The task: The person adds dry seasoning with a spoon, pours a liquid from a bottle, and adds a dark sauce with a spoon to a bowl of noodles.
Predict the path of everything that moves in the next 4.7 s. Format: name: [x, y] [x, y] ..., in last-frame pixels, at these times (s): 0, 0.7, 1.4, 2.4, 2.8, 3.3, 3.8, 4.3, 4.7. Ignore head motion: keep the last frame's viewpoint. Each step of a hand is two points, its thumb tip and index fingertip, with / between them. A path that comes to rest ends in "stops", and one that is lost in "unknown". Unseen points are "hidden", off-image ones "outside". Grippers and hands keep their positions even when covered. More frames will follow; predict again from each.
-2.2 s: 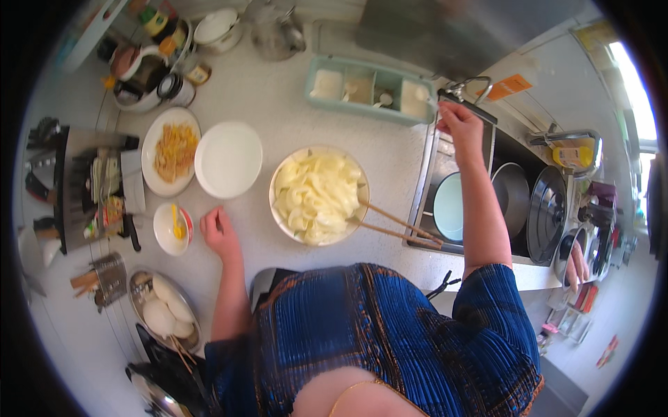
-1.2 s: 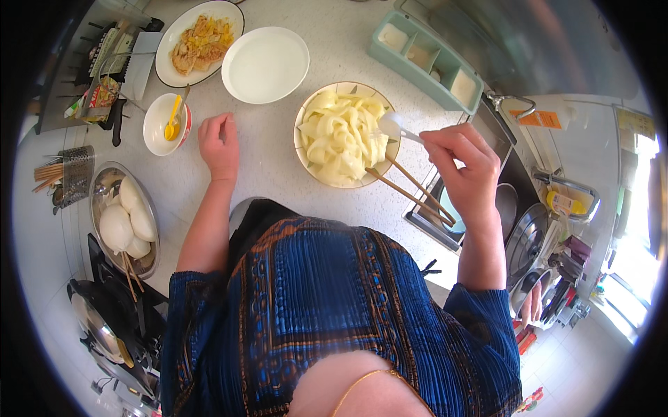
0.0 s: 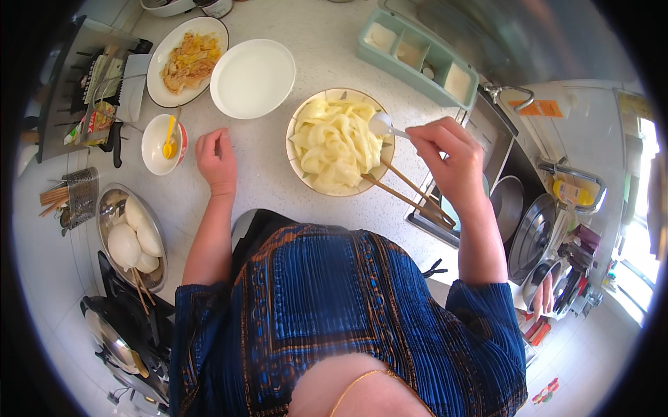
small clear seasoning spoon: [389, 127] [472, 96] [455, 84] hidden hidden hidden hidden hidden hidden
green lidded seasoning box: [419, 58] [419, 58] [419, 58] [415, 58] [413, 53] [418, 54] [430, 47] [427, 44] [431, 47]
right hand: [418, 141]/[415, 134] [483, 112]/[479, 107] [449, 104]/[456, 97] [464, 54]/[466, 50] [430, 84]/[436, 72] [415, 74]/[426, 63] [426, 64]/[433, 50] [434, 67]/[436, 53] [438, 68]/[438, 51]

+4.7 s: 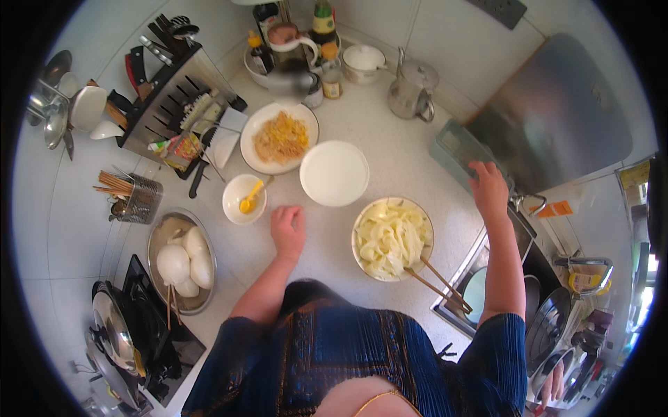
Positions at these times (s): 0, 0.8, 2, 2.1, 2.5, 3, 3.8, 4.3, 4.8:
glass sauce dispenser with pink flip lid: [289, 52] [289, 52] [282, 48] [280, 46] [271, 36] [264, 55] [335, 216] [338, 234] [353, 242]
pair of long wooden chopsticks: [439, 286] [439, 286] [439, 286] [439, 286] [439, 286] [439, 286] [443, 279] [473, 284] [466, 283]
left hand: [300, 212]/[298, 212] [259, 128]/[259, 120] [303, 39]/[308, 42] [296, 40]/[303, 43] [281, 44]/[289, 46] [246, 67]/[254, 77] [297, 209]/[300, 221] [315, 232]/[314, 234] [337, 239]/[322, 251]
right hand: [473, 183]/[474, 168] [414, 174]/[412, 157] [443, 199]/[443, 186] [445, 200]/[445, 187] [451, 204]/[451, 190] [513, 220]/[515, 207] [441, 276]/[438, 269] [487, 277]/[473, 277] [485, 275]/[468, 276]

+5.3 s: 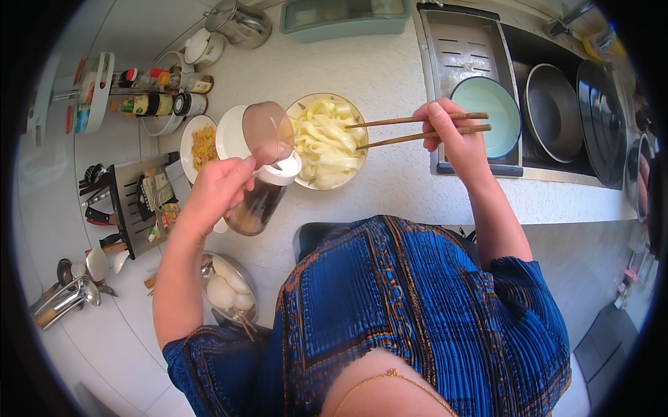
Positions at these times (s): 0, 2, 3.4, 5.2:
glass sauce dispenser with pink flip lid: [265, 186] [255, 180] [254, 183] [144, 109]
pair of long wooden chopsticks: [422, 129] [424, 130] [421, 128] [402, 118]
left hand: [252, 159]/[245, 190] [265, 137]/[246, 166] [265, 141]/[246, 169] [144, 116]/[152, 108]
right hand: [432, 104]/[419, 120] [434, 104]/[421, 119] [432, 102]/[420, 116] [436, 93]/[432, 112]

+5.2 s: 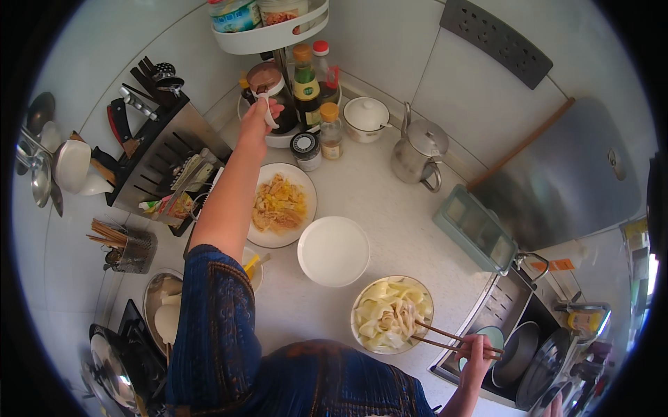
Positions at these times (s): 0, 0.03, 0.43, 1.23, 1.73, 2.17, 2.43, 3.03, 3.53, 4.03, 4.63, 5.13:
glass sauce dispenser with pink flip lid: [269, 94] [271, 96] [285, 100] stops
pair of long wooden chopsticks: [456, 341] [457, 341] [455, 341] [452, 343] [451, 344] [448, 343] [449, 342] [447, 343] [447, 343] [444, 345] [446, 345] [440, 335]
white enamel sauce pot: [365, 121] [365, 121] [365, 121] [362, 125] [362, 140] [365, 157] [372, 184] [391, 222] stops
white pot lid: [366, 113] [366, 113] [366, 113] [366, 118] [366, 135] [368, 152] [374, 181] [394, 220] [397, 200] [453, 262] [449, 261] [456, 259]
left hand: [262, 99]/[273, 101] [264, 100]/[274, 102] [266, 104]/[268, 105] [378, 107]/[372, 100] [390, 129]/[381, 118] [390, 145]/[376, 129] [392, 176]/[378, 155] [388, 224]/[390, 210] [379, 196]/[384, 189] [446, 254]/[444, 253] [437, 255]/[441, 248] [424, 264]/[431, 253]
right hand: [481, 335]/[467, 341] [481, 335]/[467, 341] [478, 335]/[465, 341] [470, 336]/[457, 341] [467, 336]/[456, 339] [465, 335]/[454, 340] [464, 336]/[453, 340] [463, 337]/[452, 340] [462, 337]/[452, 341] [459, 340]/[450, 341] [467, 339]/[453, 342] [452, 330]/[442, 328]

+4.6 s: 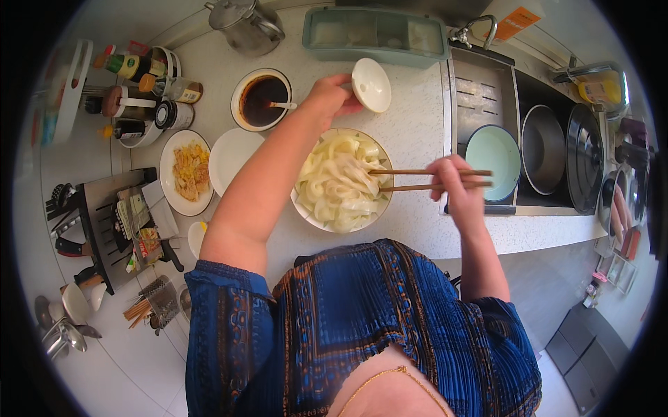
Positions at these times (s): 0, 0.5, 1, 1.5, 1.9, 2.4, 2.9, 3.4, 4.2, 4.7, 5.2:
pair of long wooden chopsticks: [431, 179] [423, 171] [387, 178] [387, 178] [387, 178] [387, 178] [387, 178] [387, 178] [387, 178] [387, 178] [392, 175]
sauce-stained spoon: [282, 105] [282, 105] [282, 105] [278, 95] [268, 86] [262, 101] [269, 106] [271, 105] [278, 107] [278, 89] [280, 92]
left hand: [354, 89]/[358, 80] [320, 111]/[327, 94] [250, 134]/[225, 96] [279, 130]/[249, 76] [282, 130]/[246, 75] [280, 130]/[246, 75] [286, 129]/[245, 77] [262, 155]/[227, 121] [280, 215]/[263, 197] [305, 211]/[309, 196] [311, 204]/[318, 190]
right hand: [446, 161]/[434, 173] [425, 159]/[414, 162] [347, 122]/[356, 115] [292, 90]/[297, 84] [288, 81]/[291, 80] [281, 99]/[284, 98] [292, 91]/[294, 96] [293, 92]/[296, 96] [303, 91]/[301, 97] [313, 77]/[309, 81] [312, 78]/[310, 82]

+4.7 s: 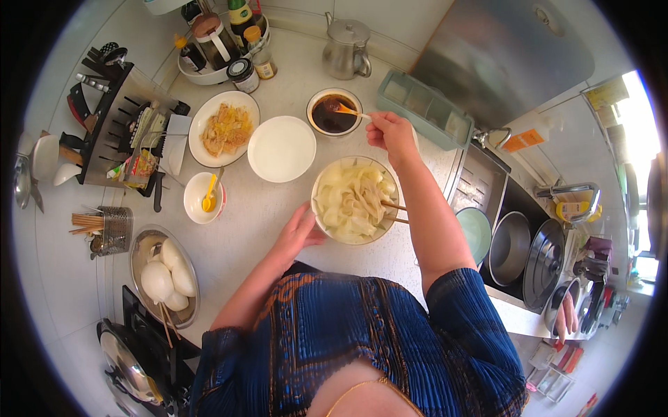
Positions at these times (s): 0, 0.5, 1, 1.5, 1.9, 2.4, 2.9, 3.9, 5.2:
pair of long wooden chopsticks: [396, 213] [397, 213] [398, 199] [400, 192] stops
sauce-stained spoon: [345, 109] [345, 112] [349, 113] [359, 118] [370, 172] [379, 169] [369, 130] [350, 110] [344, 116]
bowl of noodles: [355, 200] [355, 200] [353, 187] [353, 182] stops
left hand: [312, 213]/[315, 205] [319, 209]/[326, 204] [319, 200]/[325, 196] stops
right hand: [374, 116]/[368, 117] [373, 116]/[368, 118] [379, 119]/[373, 120] [392, 128]/[385, 129] [405, 189]/[407, 186] [413, 191]/[414, 188] [407, 147]/[404, 147] [379, 116]/[379, 115] [375, 117]/[375, 120]

